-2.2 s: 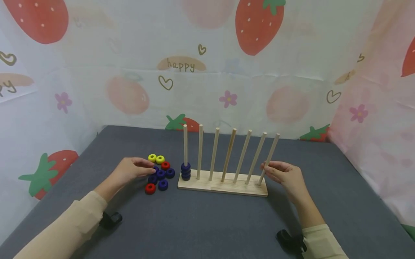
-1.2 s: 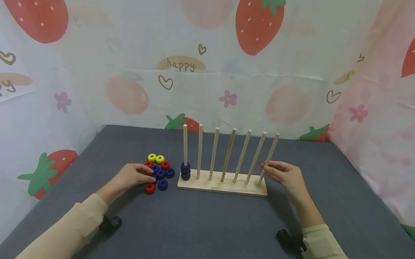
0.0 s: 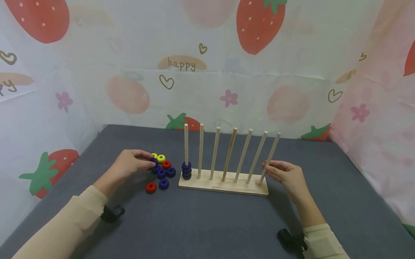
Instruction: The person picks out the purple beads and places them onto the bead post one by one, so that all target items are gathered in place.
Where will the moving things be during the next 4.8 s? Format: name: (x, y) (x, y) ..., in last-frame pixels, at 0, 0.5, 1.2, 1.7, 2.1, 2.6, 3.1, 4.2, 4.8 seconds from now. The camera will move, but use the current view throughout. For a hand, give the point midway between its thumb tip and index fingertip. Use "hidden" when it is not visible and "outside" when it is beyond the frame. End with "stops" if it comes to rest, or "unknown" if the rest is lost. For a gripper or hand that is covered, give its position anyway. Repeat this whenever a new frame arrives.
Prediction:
purple bead: (154, 163) (153, 150) (159, 138) (165, 129) (170, 124) (180, 120) (184, 120) (187, 161) (187, 161)
left hand: (157, 159) (157, 147) (162, 136) (167, 127) (171, 123) (180, 119) (185, 120) (171, 136) (163, 149)

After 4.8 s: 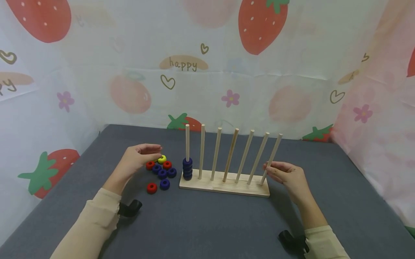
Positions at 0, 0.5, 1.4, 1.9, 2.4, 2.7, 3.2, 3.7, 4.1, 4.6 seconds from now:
purple bead: (157, 168) (157, 168) (157, 168) (157, 168) (157, 171) (157, 172) (155, 171) (153, 160) (157, 150) (163, 137)
left hand: (164, 150) (160, 154) (159, 160) (159, 161) (159, 166) (159, 168) (159, 167) (157, 156) (160, 147) (164, 135)

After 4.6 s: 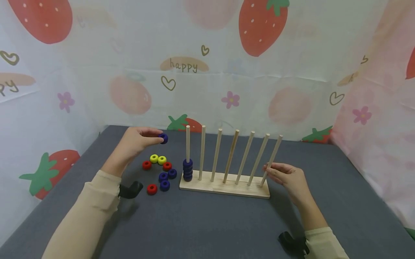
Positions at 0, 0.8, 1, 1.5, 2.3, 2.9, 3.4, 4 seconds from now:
purple bead: (163, 138) (169, 126) (171, 123) (178, 120) (185, 121) (188, 123) (188, 158) (188, 158)
left hand: (165, 136) (171, 124) (173, 122) (179, 120) (185, 120) (187, 122) (184, 124) (170, 142)

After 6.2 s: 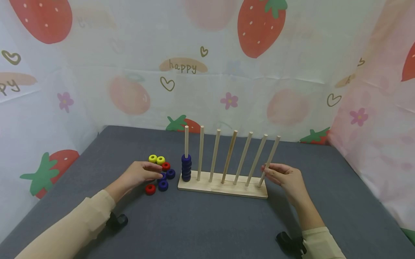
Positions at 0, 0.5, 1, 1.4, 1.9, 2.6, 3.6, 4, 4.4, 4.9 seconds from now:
purple bead: (162, 176) (162, 177) (162, 176) (162, 175) (160, 160) (165, 139) (176, 124) (179, 121) (182, 120) (186, 122)
left hand: (165, 170) (164, 172) (164, 173) (164, 171) (162, 157) (166, 137) (175, 123) (178, 120) (182, 119) (185, 121)

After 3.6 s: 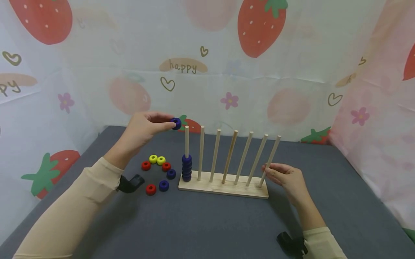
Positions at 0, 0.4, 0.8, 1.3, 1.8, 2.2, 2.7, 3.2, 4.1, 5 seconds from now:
purple bead: (176, 124) (179, 121) (183, 120) (186, 122) (187, 125) (187, 154) stops
left hand: (175, 123) (179, 120) (182, 119) (185, 121) (187, 124) (183, 130) (176, 143) (175, 151) (174, 163) (174, 169)

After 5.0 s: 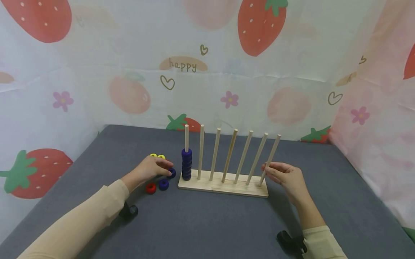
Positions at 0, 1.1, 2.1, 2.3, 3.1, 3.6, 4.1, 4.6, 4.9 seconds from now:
purple bead: (171, 173) (168, 159) (168, 134) (168, 130) (175, 123) (180, 120) (185, 122) (187, 125) (188, 129)
left hand: (174, 168) (170, 155) (169, 133) (170, 129) (175, 121) (181, 119) (185, 120) (187, 124) (188, 128)

